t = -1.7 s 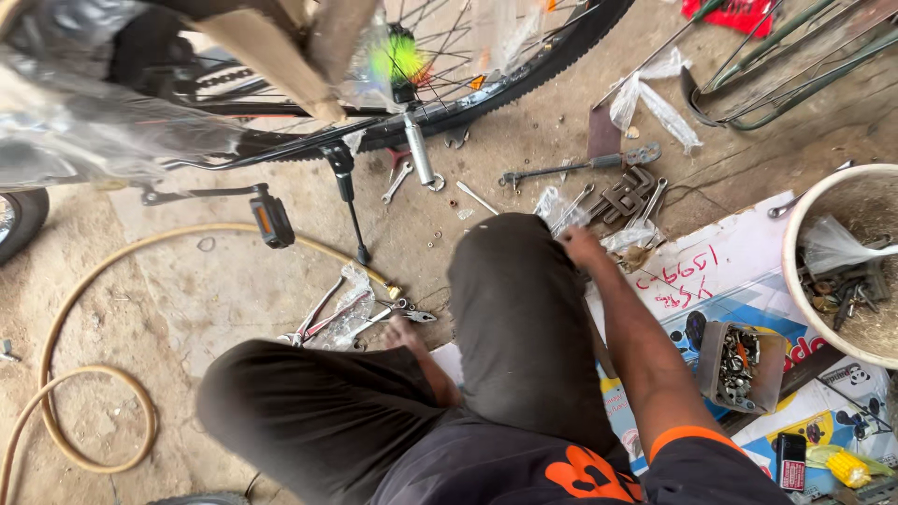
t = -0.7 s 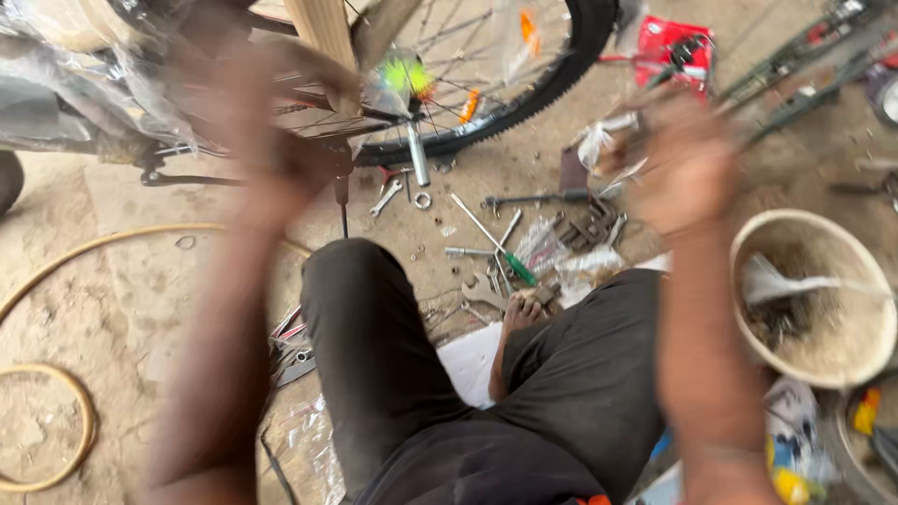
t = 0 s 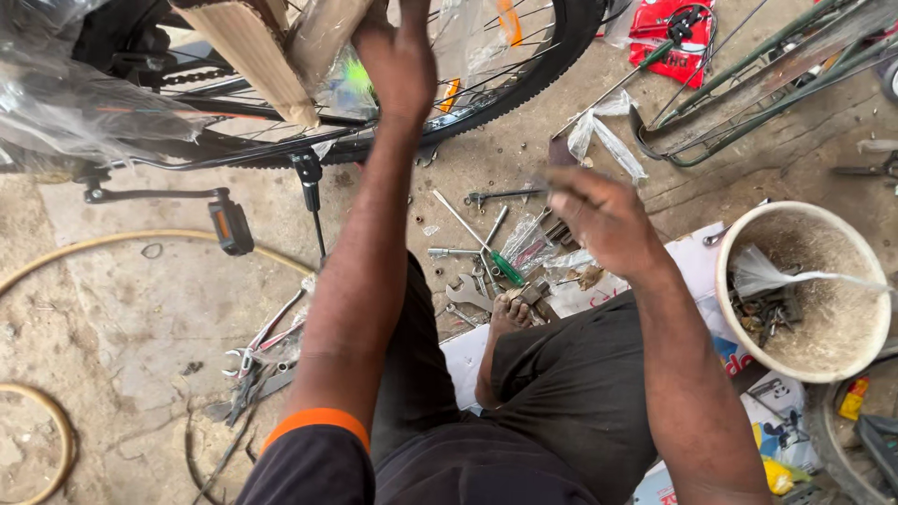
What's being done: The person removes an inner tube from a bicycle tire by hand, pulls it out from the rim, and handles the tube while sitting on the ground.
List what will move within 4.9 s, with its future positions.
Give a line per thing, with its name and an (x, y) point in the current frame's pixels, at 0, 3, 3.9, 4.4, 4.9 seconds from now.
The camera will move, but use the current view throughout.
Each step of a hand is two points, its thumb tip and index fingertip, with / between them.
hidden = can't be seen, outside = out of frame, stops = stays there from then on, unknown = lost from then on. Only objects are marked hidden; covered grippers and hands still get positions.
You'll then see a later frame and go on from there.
partly wrapped bicycle with black tire: (288, 84) (288, 84) (288, 84) (256, 54) (249, 57)
clear plastic wrapping strip: (460, 39) (492, 240) (810, 165) hidden hidden
flat metal spanner: hidden (502, 384) (855, 238) outside hidden
left hand: (407, 1)/outside (457, 27)/(456, 35) (441, 83)/(401, 44) outside outside
right hand: (560, 198)/(545, 179) (519, 391)/(515, 374) (821, 283)/(817, 273) outside outside

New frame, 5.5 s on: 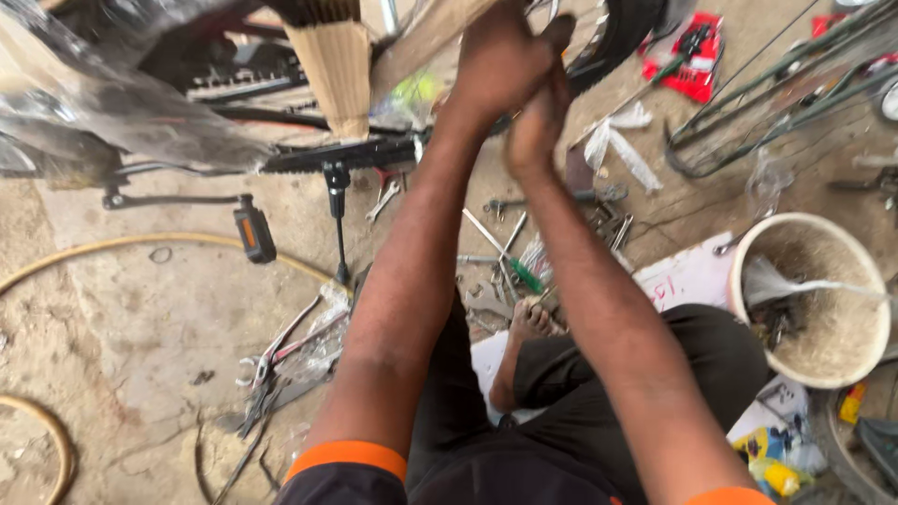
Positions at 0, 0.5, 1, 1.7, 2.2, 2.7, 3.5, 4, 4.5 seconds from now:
green-handled screwdriver: (505, 254) (509, 241) (537, 185) (788, 16) (730, 35) (585, 61) outside (551, 116) hidden
partly wrapped bicycle with black tire: (323, 91) hidden hidden (330, 74) (332, 80) (311, 80) (324, 77) (324, 82) (317, 79)
right hand: (542, 71)/(528, 57) (499, 247)/(501, 231) (545, 200)/(545, 198) (779, 29)/(796, 26) (729, 68)/(728, 63) (578, 100)/(570, 78) outside (553, 91)/(541, 95) (554, 174)/(551, 167)

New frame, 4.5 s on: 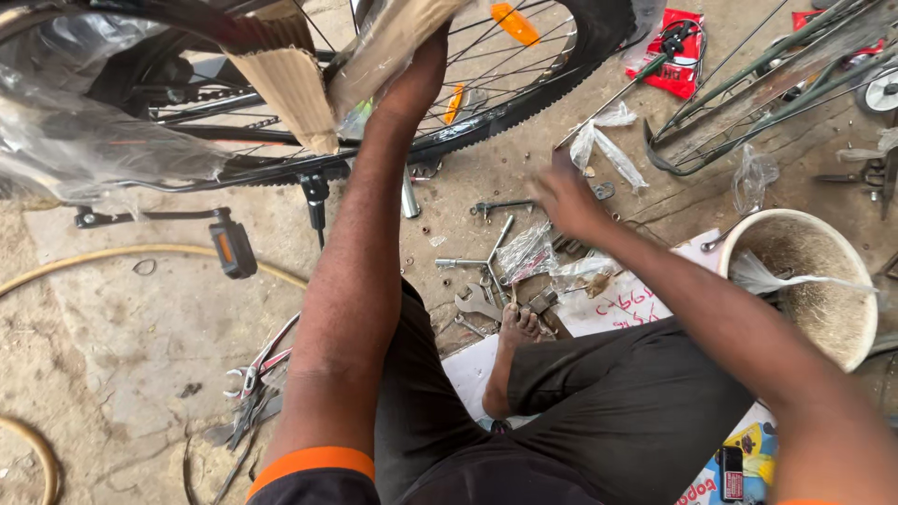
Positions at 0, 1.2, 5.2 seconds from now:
green-handled screwdriver: hidden (523, 141) (431, 301)
partly wrapped bicycle with black tire: (302, 98) (314, 90) (343, 97)
left hand: (443, 37)/(427, 3) (432, 65)/(439, 25) unknown
right hand: (540, 190)/(537, 183) (530, 123)/(528, 131) (480, 103)/(471, 112)

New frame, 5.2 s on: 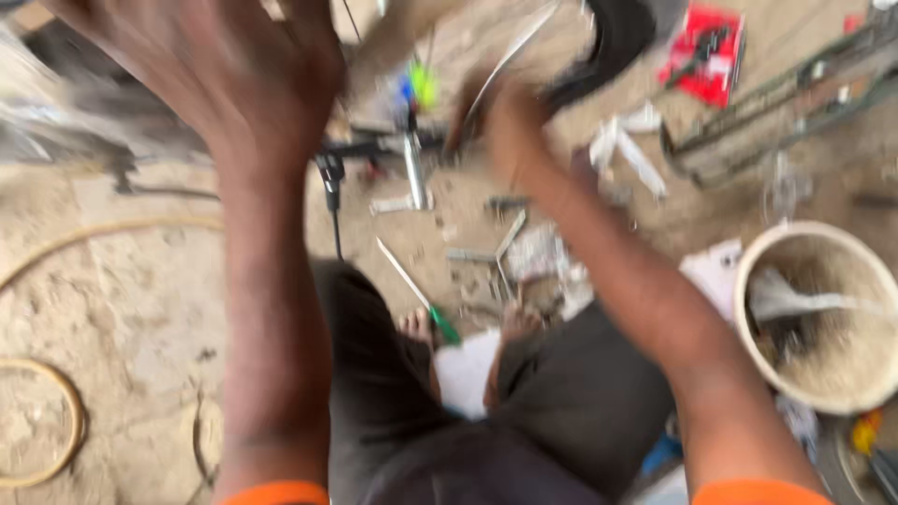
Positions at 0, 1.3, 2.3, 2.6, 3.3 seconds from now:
partly wrapped bicycle with black tire: (337, 77) (372, 72) (359, 84) (351, 81) (342, 95)
right hand: (472, 90)/(463, 99) outside outside outside outside

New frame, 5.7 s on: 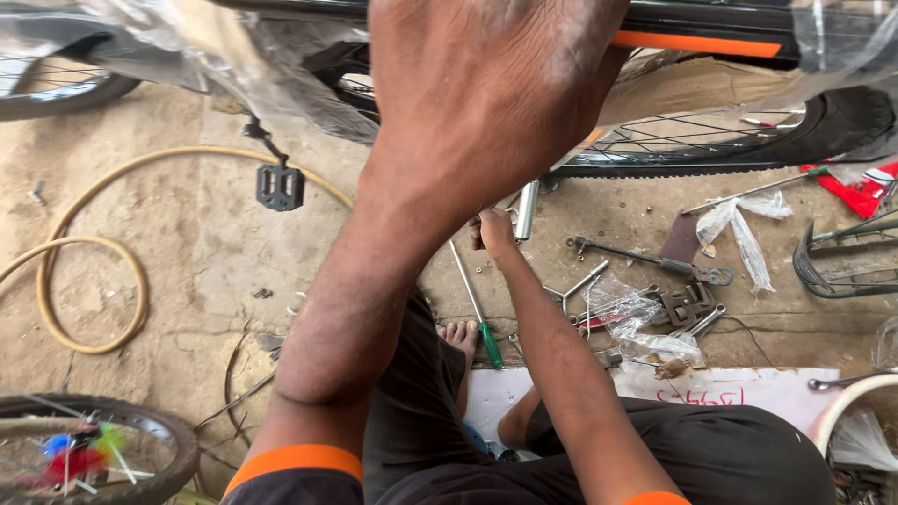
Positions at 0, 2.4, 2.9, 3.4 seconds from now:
black rubber inner tube: (480, 231) (600, 222) (551, 328) (608, 211)
partly wrapped bicycle with black tire: (421, 70) (475, 50) hidden hidden
left hand: (623, 20)/outside outside/(615, 1) unknown
right hand: (482, 200)/(477, 222) (612, 202)/(622, 216) (540, 342)/(566, 349) (667, 183)/(700, 151)

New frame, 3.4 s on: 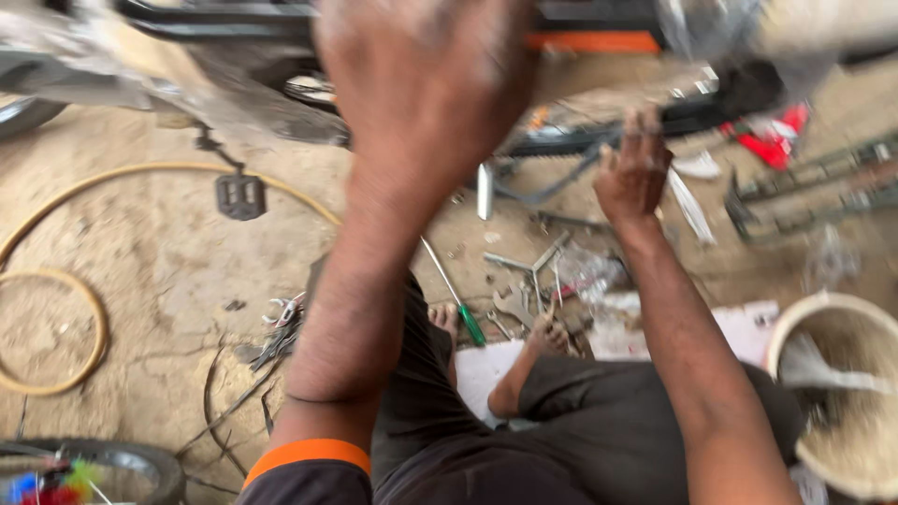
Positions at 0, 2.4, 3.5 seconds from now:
black rubber inner tube: (554, 185) (548, 218) (528, 192)
right hand: (603, 154)/(628, 120) (572, 195)/(582, 200) (545, 162)/(552, 160)

